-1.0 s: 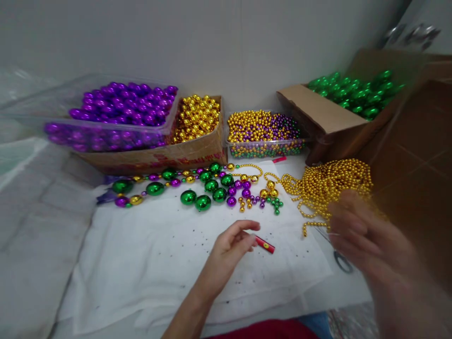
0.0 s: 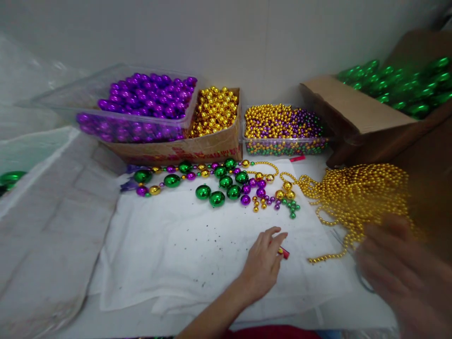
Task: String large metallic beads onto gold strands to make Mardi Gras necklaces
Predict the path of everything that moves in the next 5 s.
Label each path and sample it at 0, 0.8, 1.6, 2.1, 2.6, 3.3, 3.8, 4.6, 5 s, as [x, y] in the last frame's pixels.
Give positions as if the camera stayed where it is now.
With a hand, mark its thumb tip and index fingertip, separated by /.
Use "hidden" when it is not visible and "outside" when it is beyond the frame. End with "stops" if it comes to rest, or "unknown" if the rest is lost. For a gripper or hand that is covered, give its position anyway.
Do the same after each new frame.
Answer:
red lighter: [282, 252] [257, 215] stops
long threaded needle: hidden [317, 211] [287, 231] [289, 232] [288, 233] [278, 229] [298, 238] [317, 225] [294, 228]
small purple bead: [277, 206] hidden [262, 204] [266, 205] [268, 207] [268, 215] hidden hidden [282, 217]
small green bead: [292, 215] [292, 215] [292, 215] [292, 215] [292, 215] [292, 215] [292, 215] [278, 205] [268, 199]
left hand: [283, 260]/[292, 243] [279, 210]/[281, 207] [261, 204]/[264, 199] [263, 205]/[268, 202] [266, 206]/[270, 204] [267, 212]/[271, 212] [259, 202]/[260, 201] [297, 220]/[302, 216] [268, 199]/[269, 194]
right hand: [400, 239]/[375, 226] [331, 227]/[326, 223] [307, 249]/[301, 254] [308, 250]/[302, 254] [306, 250]/[299, 253] [284, 236]/[281, 246] [314, 249]/[313, 262] [331, 242]/[326, 249] [311, 248]/[305, 257]

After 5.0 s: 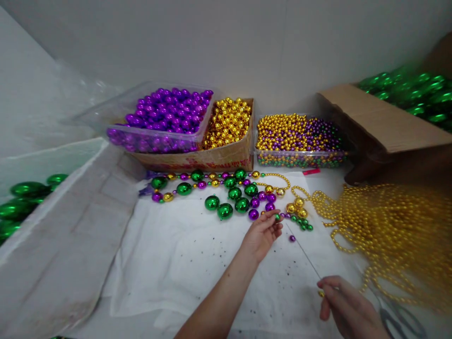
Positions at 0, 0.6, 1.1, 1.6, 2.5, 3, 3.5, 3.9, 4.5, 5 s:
long threaded needle: [305, 254] [305, 261] [308, 263] [303, 258] [289, 238] [293, 250] [315, 238] [299, 247] [295, 260] [292, 254]
small green bead: [278, 218] [275, 223] [277, 223] [289, 234] [305, 272] [299, 275] [304, 271] [304, 279] [303, 283] [302, 283]
large gold bead: [291, 209] [291, 209] [291, 209] [291, 209] [291, 209] [291, 209] [281, 211] [273, 213] [267, 214] [273, 221]
left hand: [278, 218]/[279, 212] [274, 223]/[274, 219] [276, 224]/[275, 219] [291, 237]/[287, 227] [273, 218]/[274, 220] [278, 228]/[282, 235] [301, 209]/[297, 206] [269, 210]/[269, 209] [263, 213]/[263, 212] [271, 222]/[271, 215]
right hand: [325, 283]/[317, 290] [323, 285]/[318, 292] [325, 286]/[319, 296] [314, 275]/[310, 282] [303, 253]/[298, 256] [299, 260]/[295, 268] [319, 255]/[310, 250] [313, 280]/[304, 274] [312, 287]/[303, 283] [306, 283]/[298, 277]

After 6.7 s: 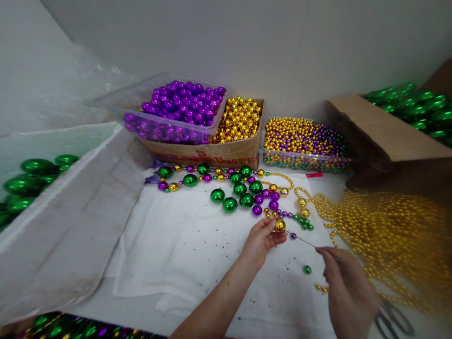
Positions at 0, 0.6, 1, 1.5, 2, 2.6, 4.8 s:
long threaded needle: [305, 241] [300, 242] [291, 237] [290, 235] [254, 222] [227, 213] hidden
small green bead: [307, 269] hidden hidden hidden hidden [314, 268] [281, 267]
large gold bead: [280, 226] [282, 231] [281, 232] [282, 227] [280, 250] hidden [270, 268]
gold bead strand: [323, 289] [323, 289] [323, 289] [323, 289] [323, 289] [344, 280] [313, 263]
left hand: [277, 221]/[276, 223] [277, 223]/[280, 227] [277, 224]/[278, 227] [277, 223]/[278, 221] [245, 207]/[263, 214] [238, 209]/[255, 213] [277, 262]/[273, 267]
right hand: [327, 256]/[321, 252] [316, 255]/[305, 246] [310, 252]/[297, 243] [301, 250]/[294, 243] [297, 268]/[288, 252] [267, 251]/[262, 256] unknown

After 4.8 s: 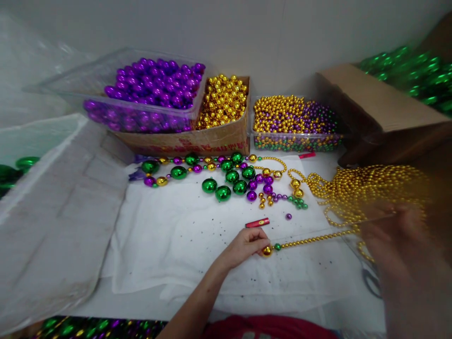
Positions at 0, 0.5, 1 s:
small green bead: [278, 247] [281, 245] [283, 234]
large gold bead: [267, 250] [271, 250] [273, 234]
gold bead strand: [307, 241] [314, 239] [317, 234]
left hand: [273, 243]/[270, 248] [276, 249]/[274, 250] [274, 254]/[275, 257]

